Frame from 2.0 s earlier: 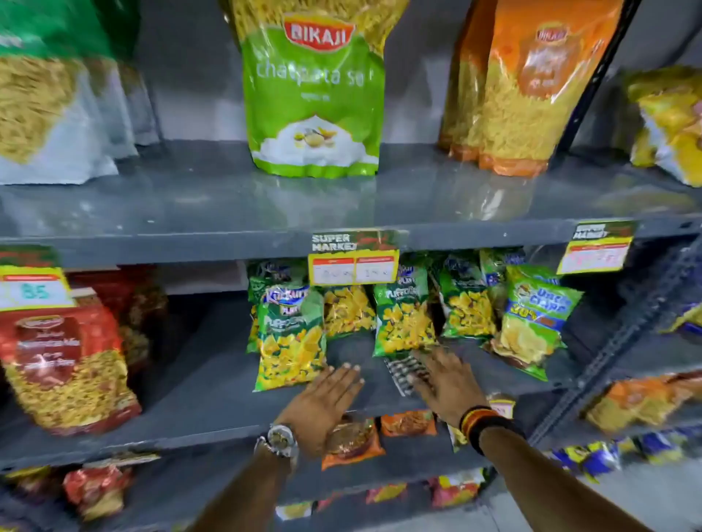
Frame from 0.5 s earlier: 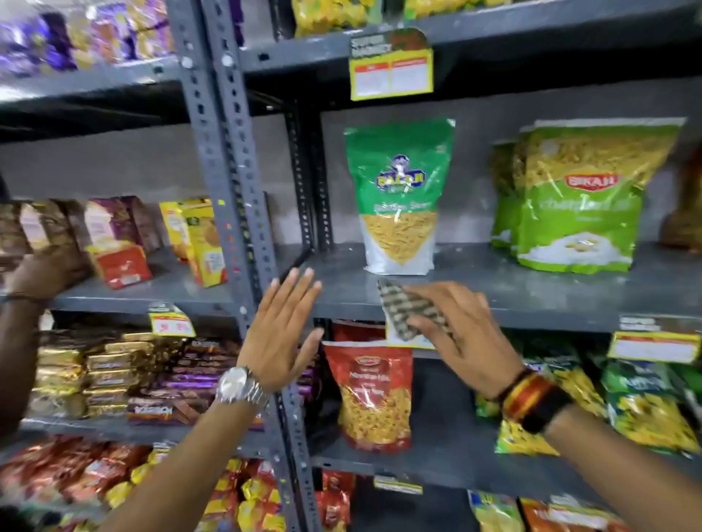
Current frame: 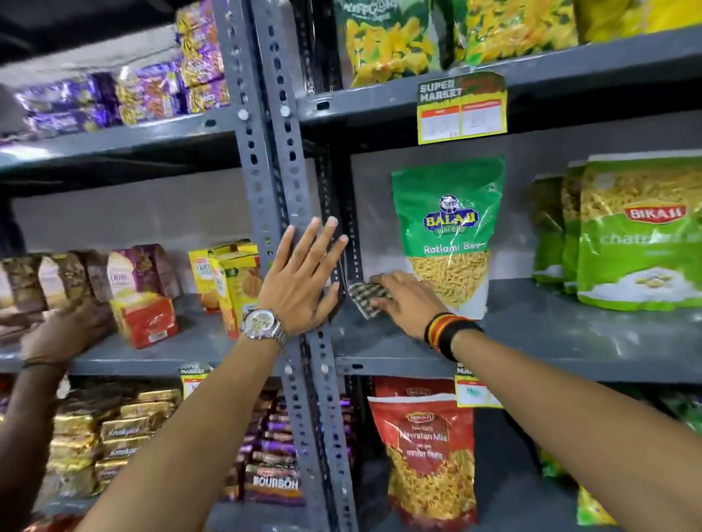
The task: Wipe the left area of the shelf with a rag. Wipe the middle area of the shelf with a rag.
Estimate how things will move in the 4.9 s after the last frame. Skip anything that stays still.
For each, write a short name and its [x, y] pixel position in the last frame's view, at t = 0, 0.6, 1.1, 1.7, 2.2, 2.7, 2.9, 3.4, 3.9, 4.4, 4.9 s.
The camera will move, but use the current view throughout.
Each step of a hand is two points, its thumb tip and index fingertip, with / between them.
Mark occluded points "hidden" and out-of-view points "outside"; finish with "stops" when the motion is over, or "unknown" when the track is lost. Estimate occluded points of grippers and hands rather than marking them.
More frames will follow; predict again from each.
checkered rag: [367, 297] [351, 270] [348, 304] [348, 333] [362, 348] [398, 351] [419, 311] [474, 320] [537, 313] [582, 314] [495, 261]
left hand: [336, 280]/[338, 232] [331, 280]/[331, 232] [333, 279]/[332, 232] [333, 279]/[334, 234] [333, 280]/[335, 236] [335, 280]/[334, 237] [336, 279]/[335, 237] [332, 282]/[332, 239] [399, 320]/[399, 274] [492, 370]/[487, 328] [494, 369]/[496, 327]
right hand: [376, 299]/[371, 280] [360, 273]/[356, 264] [346, 305]/[348, 304] [351, 335]/[341, 330] [368, 347]/[355, 340] [403, 350]/[391, 342] [423, 312]/[413, 306] [483, 316]/[473, 311] [545, 311]/[529, 305] [593, 312]/[576, 308] [499, 264]/[495, 261]

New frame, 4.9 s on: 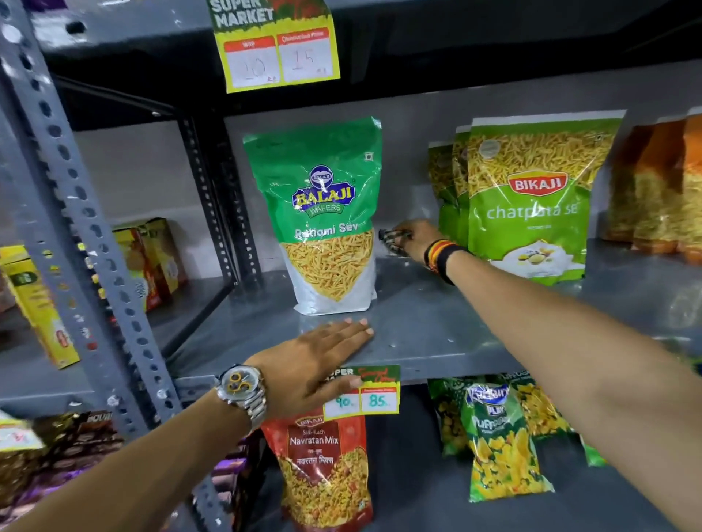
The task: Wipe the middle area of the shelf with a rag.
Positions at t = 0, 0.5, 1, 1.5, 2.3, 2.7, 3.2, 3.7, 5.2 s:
checkered rag: [392, 240] [385, 266] [419, 283] [422, 300] [456, 303] [480, 307] [454, 335] [527, 294] [613, 332]
left hand: [358, 375]/[369, 322] [358, 377]/[369, 324] [359, 376]/[370, 322] [360, 374]/[359, 318] [359, 377]/[358, 321] [360, 376]/[357, 321] [360, 378]/[357, 323] [484, 364]/[448, 306] [505, 361]/[460, 311]
right hand: [395, 243]/[393, 239] [397, 266]/[380, 264] [420, 281]/[406, 276] [428, 293]/[409, 291] [462, 305]/[447, 302] [486, 305]/[470, 301] [469, 329]/[450, 321] [538, 286]/[517, 283] [591, 319]/[562, 320]

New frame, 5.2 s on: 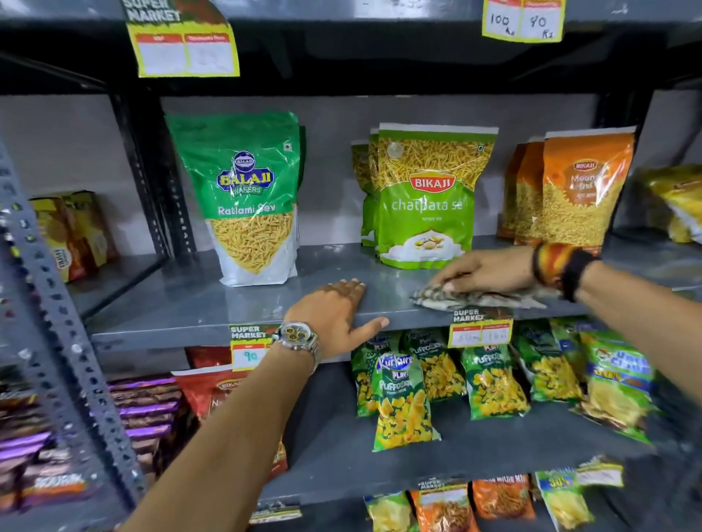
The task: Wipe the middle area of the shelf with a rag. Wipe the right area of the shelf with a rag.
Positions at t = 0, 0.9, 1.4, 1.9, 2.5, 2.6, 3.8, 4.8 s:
checkered rag: [461, 297] [494, 254] [498, 276] [483, 262] [498, 281] [521, 275] [469, 229] [508, 253]
left hand: [383, 320]/[360, 284] [429, 319]/[396, 278] [498, 319]/[461, 279] [501, 318]/[464, 276] [498, 318]/[463, 276] [497, 316]/[462, 275] [508, 315]/[487, 265] [517, 314]/[487, 268]
right hand: [446, 287]/[430, 290] [503, 246]/[486, 244] [505, 266]/[488, 266] [492, 254]/[474, 258] [499, 273]/[480, 277] [522, 263]/[500, 266] [479, 224]/[464, 221] [505, 245]/[490, 246]

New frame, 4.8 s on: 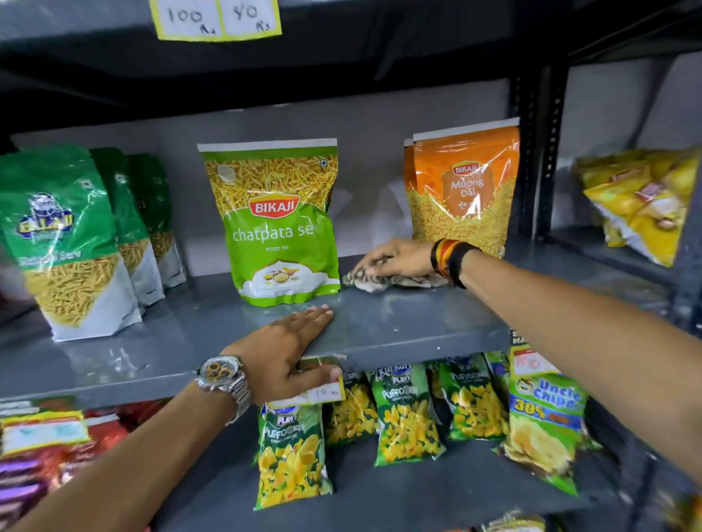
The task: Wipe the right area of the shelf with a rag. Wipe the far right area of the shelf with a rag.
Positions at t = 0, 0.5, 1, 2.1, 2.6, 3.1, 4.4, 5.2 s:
checkered rag: [375, 281] [390, 343] [381, 353] [480, 328] [500, 335] [537, 269] [520, 240] [537, 263]
left hand: [337, 370]/[331, 306] [335, 370]/[330, 308] [334, 371]/[329, 309] [421, 357]/[399, 296] [422, 361]/[396, 299] [495, 345]/[460, 287] [520, 332]/[485, 279] [516, 335]/[486, 280]
right hand: [369, 272]/[356, 273] [392, 330]/[375, 329] [382, 345]/[366, 343] [483, 312]/[461, 315] [502, 320]/[481, 320] [534, 256]/[518, 258] [518, 232]/[524, 236] [538, 257]/[519, 260]

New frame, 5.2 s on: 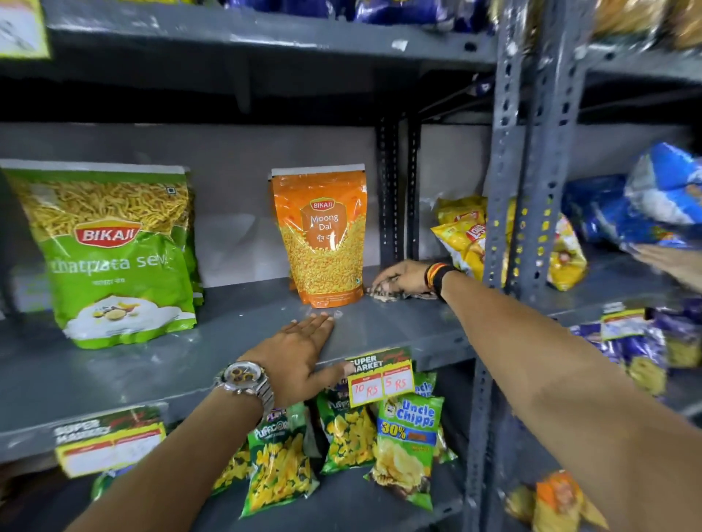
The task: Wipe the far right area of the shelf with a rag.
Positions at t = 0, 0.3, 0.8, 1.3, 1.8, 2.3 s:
checkered rag: [389, 293] [414, 295] [364, 326] [334, 337] [280, 346] [335, 492]
left hand: [350, 365]/[334, 311] [349, 365]/[334, 314] [269, 408]/[263, 336] [209, 407]/[215, 339] [218, 406]/[216, 342] outside/[240, 482]
right hand: [389, 287]/[376, 290] [407, 282]/[390, 280] [370, 316]/[365, 319] [335, 327]/[332, 331] [274, 338]/[275, 339] [327, 485]/[322, 481]

